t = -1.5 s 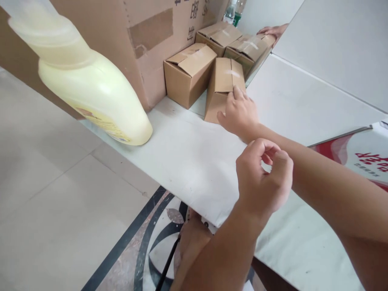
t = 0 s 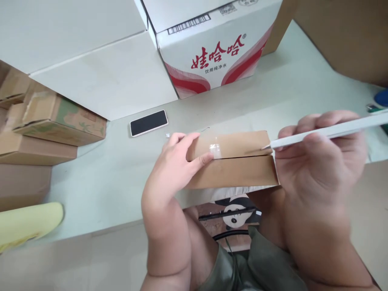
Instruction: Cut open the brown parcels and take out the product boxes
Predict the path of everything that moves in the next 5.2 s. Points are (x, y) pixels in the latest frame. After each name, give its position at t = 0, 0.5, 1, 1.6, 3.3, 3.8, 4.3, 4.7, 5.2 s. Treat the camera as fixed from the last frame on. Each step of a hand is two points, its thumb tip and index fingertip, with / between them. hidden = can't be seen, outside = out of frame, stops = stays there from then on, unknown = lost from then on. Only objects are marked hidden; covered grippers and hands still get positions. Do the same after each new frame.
white utility knife: (327, 132) (290, 157) (288, 172) (285, 191) (255, 126) stops
plain brown parcel: (229, 159) (223, 169) (218, 170) (224, 167) (239, 175) (233, 182) (231, 209) hidden hidden
left hand: (212, 150)/(199, 137) (212, 142)/(210, 146) (212, 142)/(208, 143) (212, 143)/(208, 141) (204, 168)/(208, 157) (195, 162)/(177, 166) (184, 167)/(171, 171) (178, 173)/(170, 178) (176, 182)/(165, 188)
right hand: (301, 130)/(325, 131) (247, 163)/(261, 161) unknown

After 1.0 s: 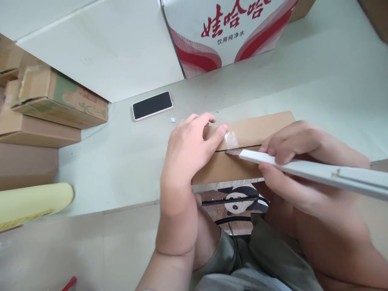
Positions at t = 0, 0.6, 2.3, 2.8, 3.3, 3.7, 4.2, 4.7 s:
white utility knife: (325, 158) (316, 180) (273, 109) stops
plain brown parcel: (242, 150) (252, 145) (265, 158) (264, 165) hidden hidden hidden hidden
yellow snack box: hidden hidden (223, 173) (223, 173) (223, 173) (223, 173) (223, 173) (226, 158)
left hand: (223, 125)/(218, 126) (223, 125)/(218, 125) (216, 151)/(217, 142) (208, 144)/(184, 150) (192, 151)/(178, 154) (186, 157)/(177, 162) (183, 166)/(172, 171) (184, 162)/(172, 170)

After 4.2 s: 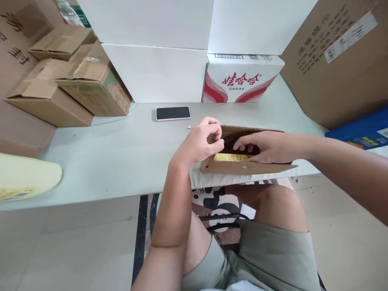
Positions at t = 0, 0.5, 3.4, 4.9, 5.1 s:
plain brown parcel: (246, 152) (243, 155) (260, 137) (250, 155) (289, 139)
yellow snack box: (232, 158) (233, 154) (283, 107) (278, 80) (278, 80)
left hand: (220, 143)/(213, 145) (221, 141)/(213, 144) (232, 129)/(237, 128) (214, 134)/(217, 127) (201, 120)/(202, 118)
right hand: (248, 160)/(234, 153) (247, 160)/(240, 153) (275, 113)/(273, 116) unknown

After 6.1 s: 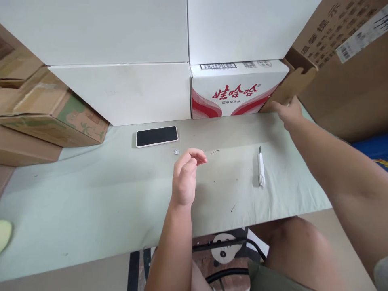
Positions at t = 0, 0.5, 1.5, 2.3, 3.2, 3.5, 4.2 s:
plain brown parcel: (290, 81) (282, 98) stops
brown parcel with green print: (55, 109) (55, 109) (55, 109) (55, 109) (55, 109) (55, 109) (81, 134)
left hand: (196, 159)/(204, 162) (256, 208)/(248, 193) (299, 224)/(251, 198) (278, 207)/(239, 187) (181, 192)/(186, 197) (105, 213)/(118, 230) (44, 244)/outside
right hand: (272, 105)/(291, 100) outside/(313, 218) outside/(300, 213) (322, 173)/(276, 188) (204, 190)/(204, 193) unknown

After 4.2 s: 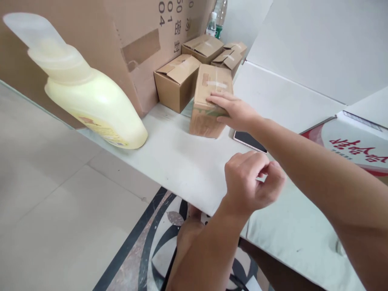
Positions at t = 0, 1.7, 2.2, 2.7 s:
brown parcel with green print: (210, 101) (371, 238) (365, 236) (362, 236)
left hand: (267, 165)/(258, 183) (364, 223)/(360, 207) (365, 217)/(387, 198) (353, 214)/(366, 196)

